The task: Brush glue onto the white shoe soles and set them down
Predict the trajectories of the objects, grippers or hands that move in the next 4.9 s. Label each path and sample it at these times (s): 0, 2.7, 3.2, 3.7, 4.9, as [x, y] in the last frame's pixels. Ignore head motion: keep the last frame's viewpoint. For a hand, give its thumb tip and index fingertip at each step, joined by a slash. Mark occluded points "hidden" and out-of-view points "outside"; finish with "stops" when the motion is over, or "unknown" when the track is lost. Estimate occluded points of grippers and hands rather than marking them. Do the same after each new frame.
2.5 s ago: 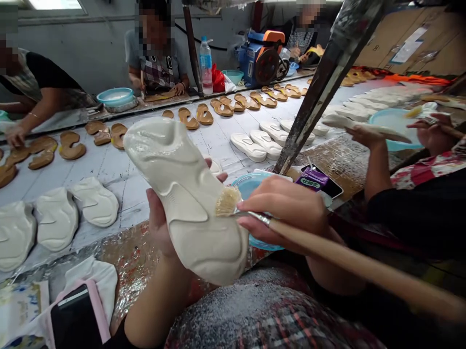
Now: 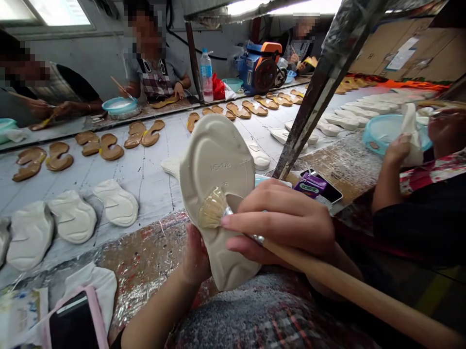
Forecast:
wooden-handled glue brush: [328, 276] [276, 220] [317, 295] [297, 309] [349, 299]
white shoe sole: [218, 199] hidden [190, 214] [138, 181] [184, 218]
left hand: [188, 216]/[226, 206] [152, 209]/[141, 188] [150, 196]/[204, 175] [154, 201]/[152, 178] [147, 194]/[192, 172]
right hand: [229, 253]/[229, 242] [254, 224]/[266, 237] [254, 272]/[244, 252] [240, 268]/[242, 261] [275, 292]/[259, 286]

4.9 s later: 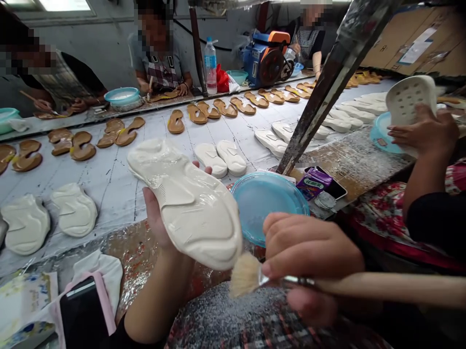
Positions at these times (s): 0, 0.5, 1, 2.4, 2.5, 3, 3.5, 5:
wooden-handled glue brush: [349, 285] [310, 242] [307, 224] [314, 305] [336, 292] [345, 304] [345, 294] [280, 211]
white shoe sole: [186, 202] [108, 201] [102, 199] stops
white shoe sole: [210, 159] [210, 159] [201, 159] [206, 190] [209, 188] [198, 189] [201, 186] [119, 220]
left hand: [148, 182]/[194, 162] [102, 198]/[123, 179] [205, 165]/[199, 165] [170, 201]/[231, 197] [168, 200]/[233, 195] [160, 181]/[214, 175] [173, 177]/[213, 170] [143, 183]/[164, 166]
right hand: [276, 277]/[259, 272] [248, 238]/[246, 240] [256, 218]/[260, 224] [249, 266]/[246, 259] [252, 261]/[249, 257] [277, 283]/[267, 274] [257, 285]/[249, 272] [258, 212]/[269, 230]

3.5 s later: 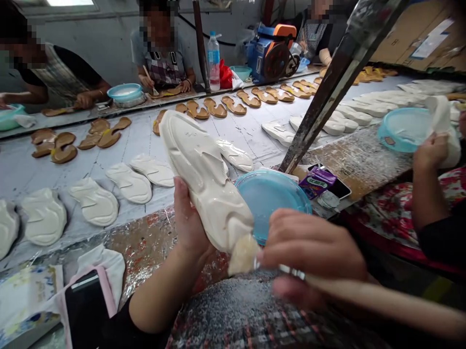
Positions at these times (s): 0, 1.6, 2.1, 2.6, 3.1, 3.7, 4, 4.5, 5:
wooden-handled glue brush: [349, 293] [283, 210] [284, 290] [297, 303] [336, 277] [352, 293] [330, 288] [331, 245] [317, 226]
white shoe sole: hidden [124, 214] [184, 179] [146, 162] [170, 186] [190, 196] [199, 197] [148, 174] [148, 174]
white shoe sole: [225, 153] [225, 153] [225, 153] [225, 153] [225, 153] [225, 153] [225, 153] [225, 153] [178, 170]
left hand: [176, 174]/[217, 167] [147, 179]/[168, 163] [156, 181]/[214, 159] [160, 187]/[159, 168] [128, 181]/[159, 150] [151, 175]/[193, 159] [166, 180]/[202, 167] [148, 170]/[159, 170] [177, 165]/[182, 166]
right hand: [260, 281]/[252, 269] [260, 210]/[271, 228] [234, 278]/[234, 246] [246, 260]/[247, 253] [257, 235]/[255, 232] [270, 272]/[260, 267] [232, 246]/[238, 253] [262, 226]/[260, 232] [265, 217]/[265, 227]

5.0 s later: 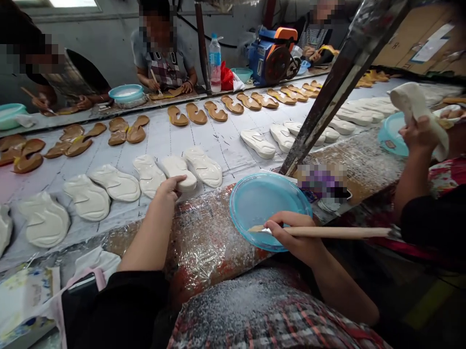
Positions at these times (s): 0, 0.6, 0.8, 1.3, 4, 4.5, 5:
wooden-handled glue brush: [320, 232] [313, 225] [356, 279] [345, 303] [276, 213] [314, 308] [302, 316]
white shoe sole: [178, 174] [202, 186] [230, 192] [232, 193] [122, 218] [201, 209] [153, 177]
left hand: [178, 166]/[183, 168] [167, 186]/[206, 181] [188, 201]/[232, 194] [182, 202]/[242, 202] [166, 192]/[182, 182] [160, 184]/[214, 165] [164, 190]/[176, 170]
right hand: [267, 222]/[267, 232] [268, 223]/[274, 240] [278, 259]/[262, 249] [258, 267]/[254, 264] [259, 215]/[272, 231] [257, 298]/[247, 263] [246, 278]/[250, 266]

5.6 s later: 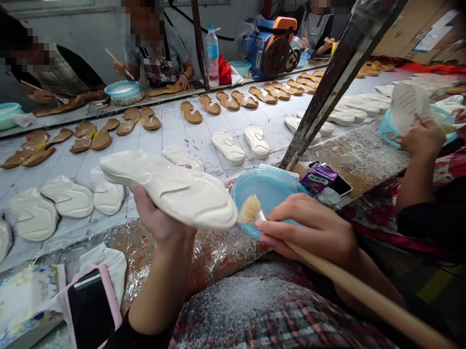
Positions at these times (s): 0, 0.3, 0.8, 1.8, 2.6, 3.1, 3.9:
wooden-handled glue brush: [342, 279] [361, 264] [364, 286] [350, 239] [315, 226] [299, 212] [366, 286]
white shoe sole: [169, 188] [191, 192] [191, 199] [141, 179] stops
white shoe sole: [228, 147] [228, 147] [228, 147] [228, 147] [226, 136] [227, 148] [229, 189]
left hand: [128, 183]/[156, 152] [150, 178]/[194, 153] [159, 175]/[201, 159] [224, 161]/[218, 161] [226, 152]/[216, 151] unknown
right hand: [262, 232]/[259, 227] [257, 231]/[256, 233] [283, 271]/[268, 268] [277, 226]/[273, 234] [265, 217]/[266, 225] [265, 206]/[272, 222] [256, 245]/[248, 235]

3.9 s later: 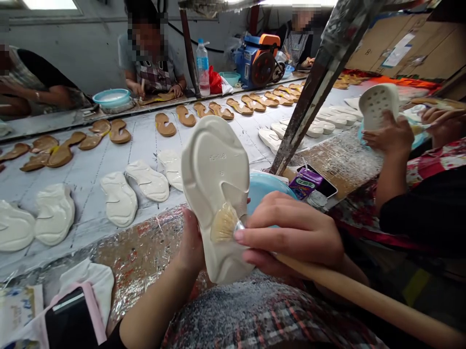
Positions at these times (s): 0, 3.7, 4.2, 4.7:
wooden-handled glue brush: [339, 284] [281, 295] [289, 296] [327, 275]
white shoe sole: [217, 199] [182, 190] [142, 176] [167, 197]
left hand: [184, 204]/[226, 189] [145, 186]/[196, 160] [141, 193]/[144, 163] [117, 188]/[152, 159]
right hand: [243, 252]/[236, 243] [227, 288]/[230, 252] [243, 261]/[244, 254] [256, 238]/[253, 234]

